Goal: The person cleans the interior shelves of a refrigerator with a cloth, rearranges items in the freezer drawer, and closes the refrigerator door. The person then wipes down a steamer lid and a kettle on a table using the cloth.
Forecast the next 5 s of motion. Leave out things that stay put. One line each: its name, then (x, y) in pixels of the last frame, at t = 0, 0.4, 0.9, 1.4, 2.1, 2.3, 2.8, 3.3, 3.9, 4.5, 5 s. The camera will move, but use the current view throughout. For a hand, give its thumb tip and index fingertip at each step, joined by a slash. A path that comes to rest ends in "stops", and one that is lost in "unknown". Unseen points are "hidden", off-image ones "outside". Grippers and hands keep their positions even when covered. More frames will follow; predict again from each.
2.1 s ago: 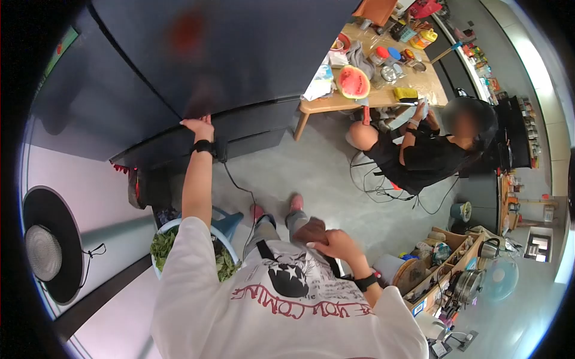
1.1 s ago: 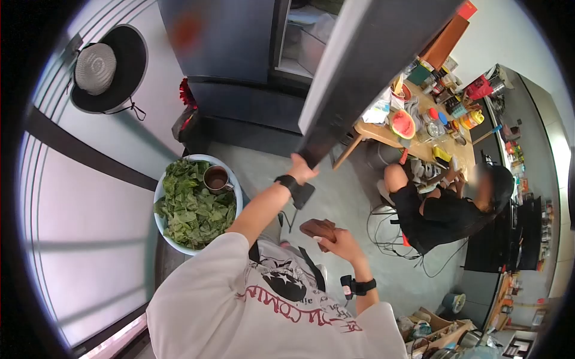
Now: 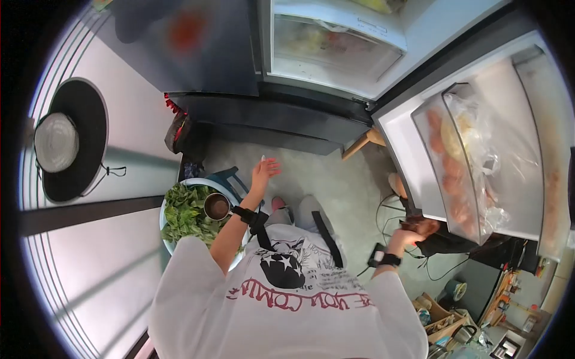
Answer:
brown cloth: (420, 225) (326, 134) (345, 136) (356, 97) (316, 72) (308, 72) (322, 81) (305, 74) (350, 96) (300, 75) (342, 86)
refrigerator door with shelves: (481, 153) (469, 155) stops
left hand: (263, 155)/(274, 158) (309, 125)/(311, 124) (341, 116)/(337, 113) (348, 93)/(353, 86) (257, 113)/(262, 109) (265, 117)/(269, 113) (261, 131)/(262, 123) (265, 136)/(267, 128) (271, 120)/(274, 114) (272, 117)/(273, 112) (304, 81)/(309, 71)
right hand: (430, 228)/(431, 220) (329, 143)/(333, 155) (356, 134)/(355, 139) (372, 87)/(373, 92) (306, 72)/(312, 70) (298, 72)/(304, 68) (315, 78)/(325, 71) (288, 72)/(297, 66) (352, 94)/(357, 92) (277, 73)/(278, 65) (333, 84)/(337, 79)

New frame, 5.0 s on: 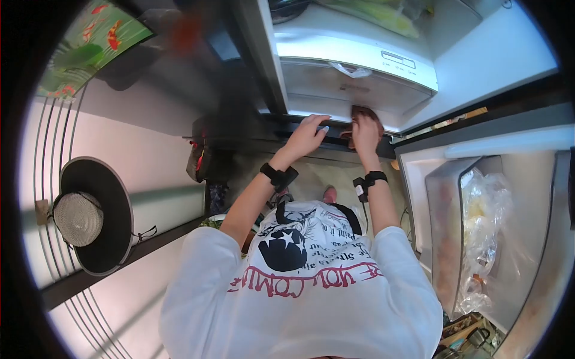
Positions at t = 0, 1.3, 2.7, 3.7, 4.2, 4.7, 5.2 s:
brown cloth: (365, 121) (429, 72) (366, 31) (413, 62) (355, 46) (404, 63) (371, 57)
left hand: (325, 128)/(328, 114) (379, 104)/(388, 92) (352, 26)/(343, 12) (418, 81)/(414, 54) (340, 66)/(326, 40) (396, 69)/(397, 45) (354, 79)/(347, 50)
right hand: (355, 120)/(358, 113) (401, 51)/(410, 48) (341, 35)/(344, 26) (402, 70)/(409, 58) (335, 55)/(338, 45) (394, 70)/(397, 56) (356, 77)/(354, 55)

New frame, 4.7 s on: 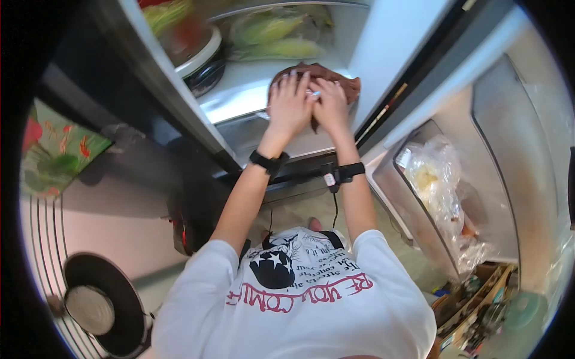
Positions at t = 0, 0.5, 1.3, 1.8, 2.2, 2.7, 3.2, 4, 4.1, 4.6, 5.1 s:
brown cloth: (317, 84) (286, 94) (308, 83) (312, 83) (312, 85) (297, 98) (286, 97) (282, 102) (283, 101) (302, 100) (263, 89)
left hand: (312, 93)/(305, 71) (279, 119)/(264, 97) (301, 93)/(287, 75) (297, 96)/(284, 77) (301, 88)/(285, 69) (289, 119)/(282, 93) (274, 123)/(278, 122) (191, 358)/(248, 351) outside/(249, 356) outside/(234, 349) (250, 158)/(251, 148)
right hand: (312, 94)/(310, 81) (281, 116)/(272, 98) (293, 94)/(292, 77) (296, 96)/(299, 78) (293, 86)/(295, 71) (296, 112)/(300, 90) (276, 105)/(273, 99) (275, 107)/(272, 101) (274, 106)/(271, 100) (306, 86)/(311, 78) (226, 91)/(232, 77)

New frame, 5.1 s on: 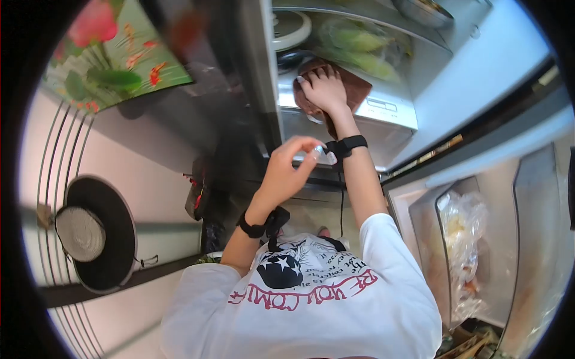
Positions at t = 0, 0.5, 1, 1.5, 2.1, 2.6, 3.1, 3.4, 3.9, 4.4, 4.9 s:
brown cloth: (334, 91) (379, 108) (376, 108) (377, 115) (376, 109) (379, 107) (375, 111) (382, 117) (384, 125) stops
freezer drawer: (305, 182) (305, 182) (305, 182) (305, 182) (299, 176) (292, 178) (284, 196) (276, 217) (281, 209) stops
left hand: (314, 152)/(317, 143) (344, 105)/(340, 86) (339, 98)/(332, 81) (336, 104)/(330, 87) (308, 191)/(306, 182) (307, 199)/(304, 185) (301, 219)/(301, 211) (295, 252)/(298, 242) (297, 261)/(296, 252) (317, 225)/(313, 213) (320, 229)/(318, 216)
right hand: (301, 78)/(309, 68) (383, 96)/(392, 89) (382, 100)/(388, 91) (383, 107)/(384, 103) (360, 87)/(372, 81) (368, 84)/(377, 79) (366, 85)/(372, 86) (346, 86)/(363, 80) (355, 173)/(357, 179) (418, 264)/(415, 261) (416, 261)/(412, 257)

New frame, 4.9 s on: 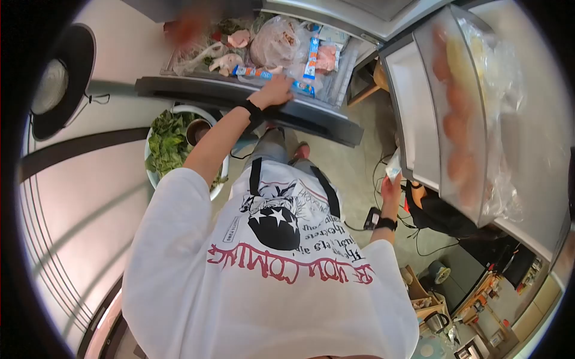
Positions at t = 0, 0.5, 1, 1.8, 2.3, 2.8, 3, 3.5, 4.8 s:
white and blue ice pack: (394, 167) (349, 162) (320, 95) stops
packet of pink meat: (326, 57) (326, 64) (326, 66) (327, 58) (324, 80) (317, 66) (318, 58) (345, 122) (385, 173)
left hand: (293, 93)/(294, 79) (340, 49)/(341, 43) (342, 58)/(342, 55) (330, 55)/(326, 58) (330, 70)/(326, 66) (317, 57)/(310, 59) (302, 42)/(300, 51) (332, 97)/(330, 108) (390, 159)/(385, 167)
right hand: (399, 173)/(396, 168) (359, 158)/(357, 162) (326, 88)/(335, 82) (352, 104)/(352, 99) (349, 101)/(351, 96) (359, 121)/(359, 119) (349, 115)/(345, 115) (319, 151)/(320, 155) (341, 228)/(336, 229)

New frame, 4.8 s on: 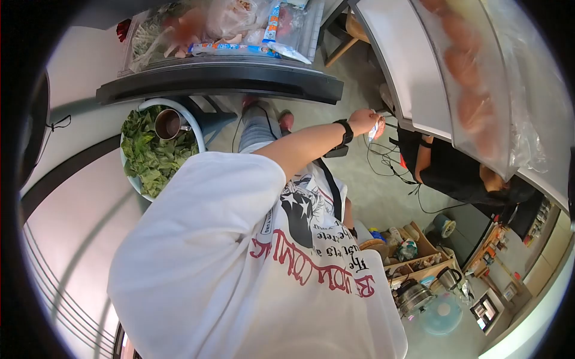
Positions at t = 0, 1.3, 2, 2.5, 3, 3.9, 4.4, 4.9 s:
packet of pink meat: (376, 128) (286, 25) (284, 28) (285, 25) (286, 27) stops
white and blue ice pack: outside outside outside (314, 6) (311, 4) (370, 138) (421, 139) hidden
left hand: (380, 113)/(375, 122) (269, 33)/(273, 46) (265, 40)/(269, 52) (265, 41)/(268, 51) (265, 38)/(268, 48) (257, 62)/(262, 44) (247, 56)/(248, 47) (246, 61)/(245, 54)
right hand: (337, 195)/(332, 196) (342, 106)/(335, 116) outside outside outside (374, 136)/(370, 137) (424, 129)/(422, 128) (439, 129)/(432, 126)

